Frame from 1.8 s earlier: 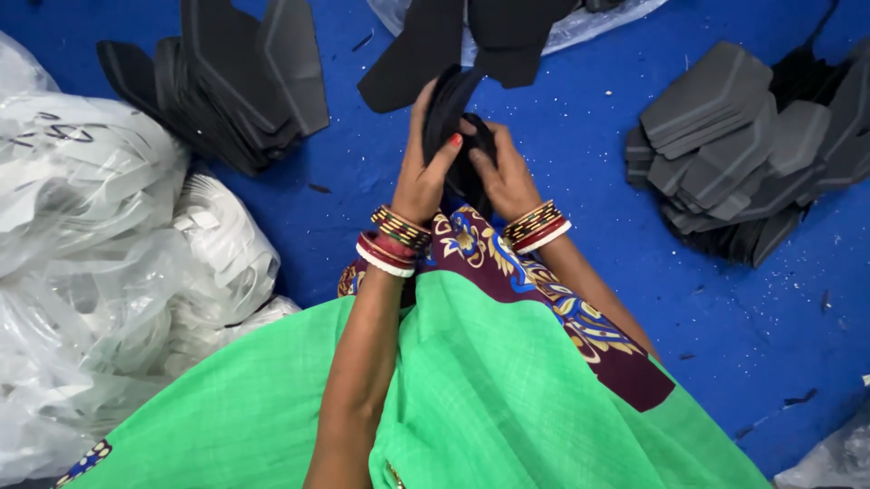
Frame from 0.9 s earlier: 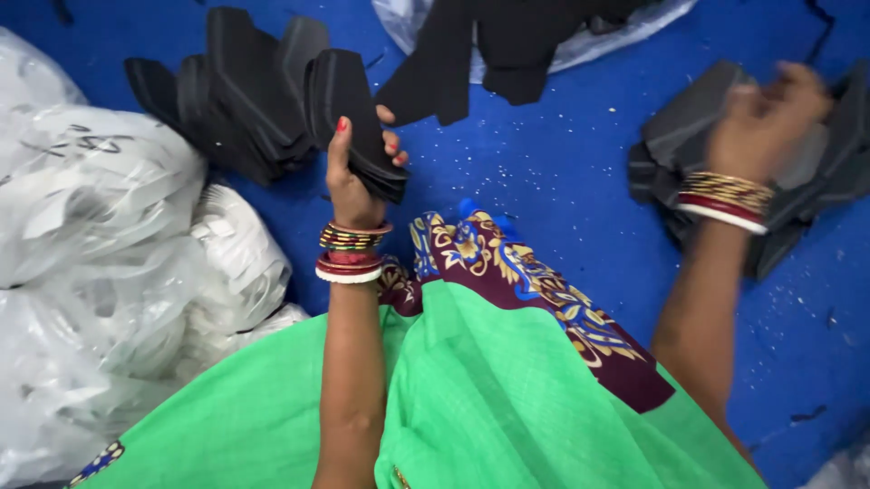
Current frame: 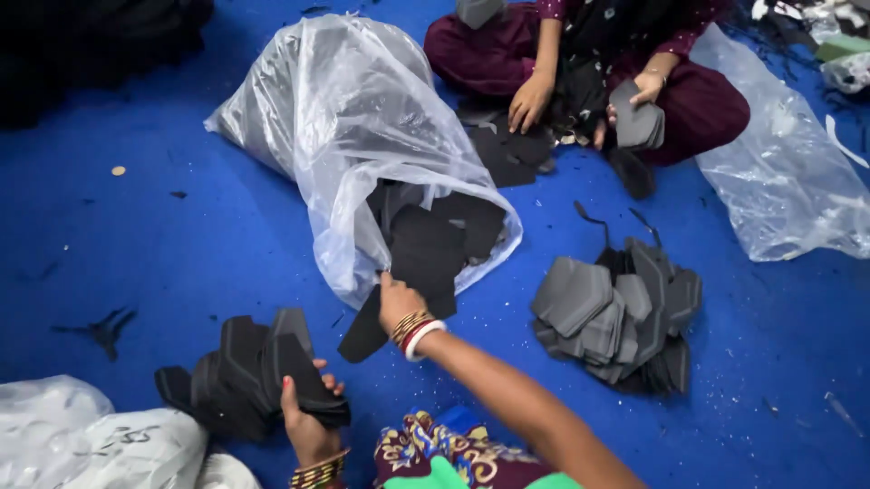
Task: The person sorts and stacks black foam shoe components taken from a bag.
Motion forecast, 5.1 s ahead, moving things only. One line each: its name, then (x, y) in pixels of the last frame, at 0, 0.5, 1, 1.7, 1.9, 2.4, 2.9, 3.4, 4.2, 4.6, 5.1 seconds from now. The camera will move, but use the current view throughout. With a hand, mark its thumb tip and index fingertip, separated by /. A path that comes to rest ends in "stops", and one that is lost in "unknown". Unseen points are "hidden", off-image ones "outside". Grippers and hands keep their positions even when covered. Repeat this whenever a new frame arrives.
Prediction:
stack of black foam pieces: (302, 378) (378, 318) (278, 318) (315, 340) (320, 339) (311, 350) (306, 356) (321, 350) stops
black foam piece: (424, 251) (485, 247) hidden hidden hidden hidden hidden hidden hidden hidden hidden
small black foam piece: (364, 330) (364, 330) (364, 330) (437, 281) (580, 248) hidden hidden hidden hidden hidden hidden
black foam piece: hidden hidden (480, 205) (480, 205) (480, 205) (472, 192) (532, 174) (481, 295) (627, 289) (636, 284) hidden
small black foam piece: hidden hidden hidden hidden hidden hidden hidden hidden hidden (475, 248) (616, 269)
left hand: (282, 379)/(312, 361) (361, 314)/(398, 290) (261, 315)/(316, 293) (293, 340)/(331, 316) (298, 338)/(333, 315) (293, 348)/(328, 326) (288, 353)/(323, 331) (307, 346)/(342, 327) stops
right hand: (389, 300)/(388, 272) (502, 251)/(511, 211) (604, 287)/(609, 260) (461, 292)/(455, 272) (580, 274)/(596, 257) (464, 216)/(482, 170) (541, 158)/(536, 144) (481, 275)/(463, 281) (637, 280)/(647, 257) (520, 260)/(497, 229) (616, 289)/(631, 268)

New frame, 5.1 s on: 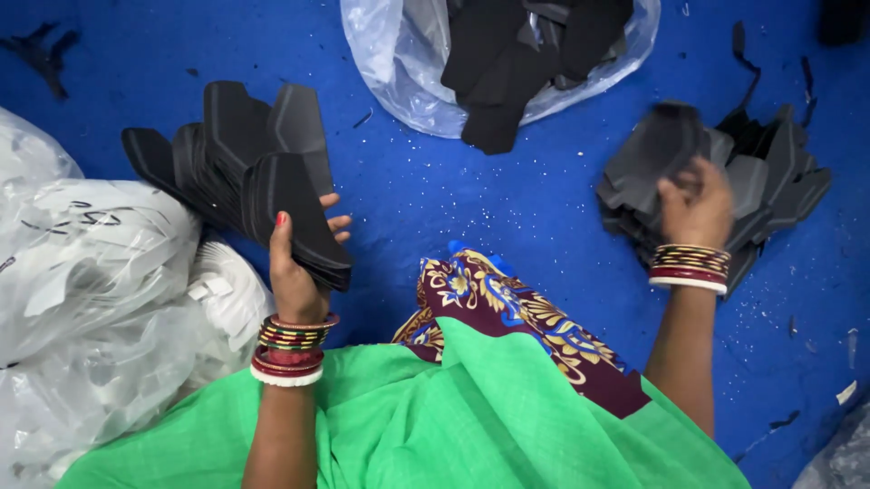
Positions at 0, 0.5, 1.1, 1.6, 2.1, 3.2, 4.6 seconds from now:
small black foam piece: hidden hidden (487, 95) (562, 124) (679, 137) hidden hidden
small black foam piece: hidden hidden hidden (503, 156) (503, 156) (578, 156) hidden
right hand: (654, 177)/(680, 154) (471, 62)/(508, 10) (465, 136)/(516, 91) (576, 147)/(566, 120) (638, 149)/(660, 141) (581, 154)/(610, 141) (586, 129)/(617, 111)

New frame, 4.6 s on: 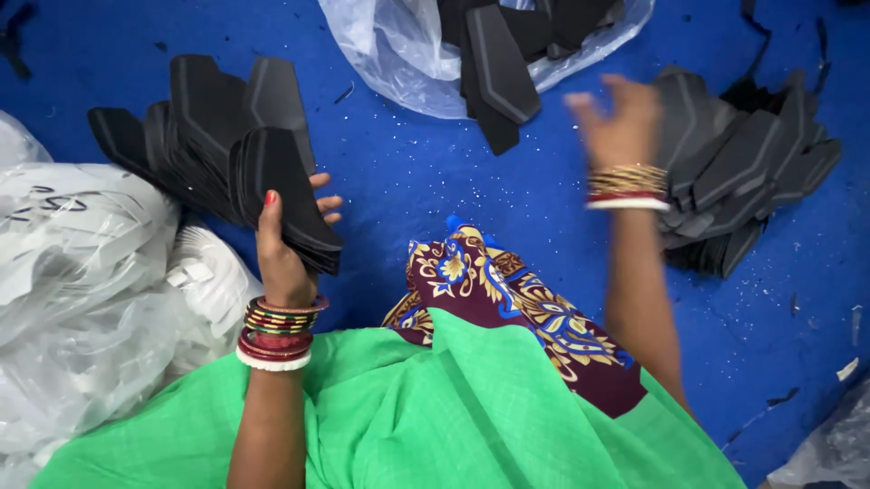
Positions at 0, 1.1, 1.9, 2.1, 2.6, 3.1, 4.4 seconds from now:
stack of black foam pieces: (285, 196) (271, 200) (273, 203) (274, 203) (287, 200) (318, 210) (330, 197)
long black foam piece: (492, 120) (486, 56) (475, 59) (511, 52) (748, 157) hidden hidden
left hand: (265, 193)/(309, 172) (253, 198)/(298, 177) (254, 199)/(295, 177) (254, 197)/(298, 177) (271, 194)/(313, 174) (286, 200)/(339, 182) (324, 187)/(363, 190)
right hand: (583, 103)/(616, 84) (477, 118)/(516, 49) (468, 49)/outside (507, 39)/outside (639, 136)/(639, 108) (523, 47)/(519, 36) (654, 93)/(688, 68)

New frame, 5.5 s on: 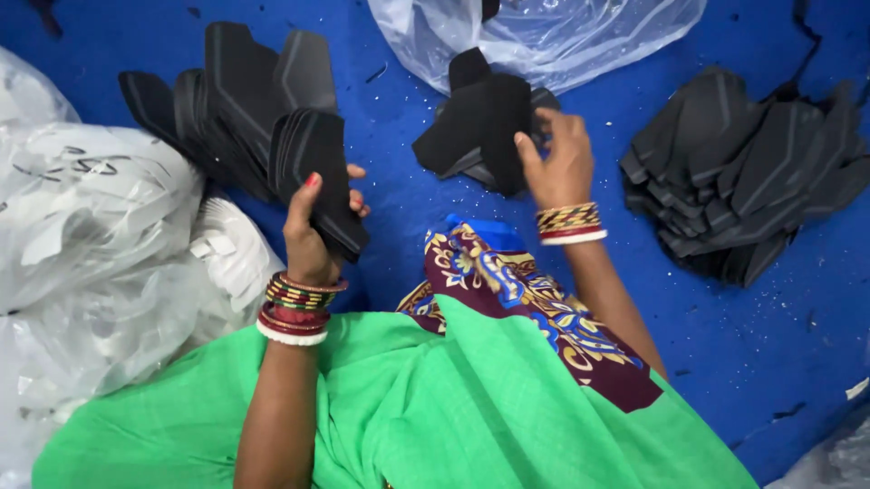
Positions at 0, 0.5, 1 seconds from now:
bunch of black foam pieces: (483, 125) (467, 121) (452, 152)
black foam piece: (469, 125) (455, 128) (540, 126)
right hand: (511, 141)/(531, 110) (471, 160)/(513, 109) (565, 126)/(567, 97)

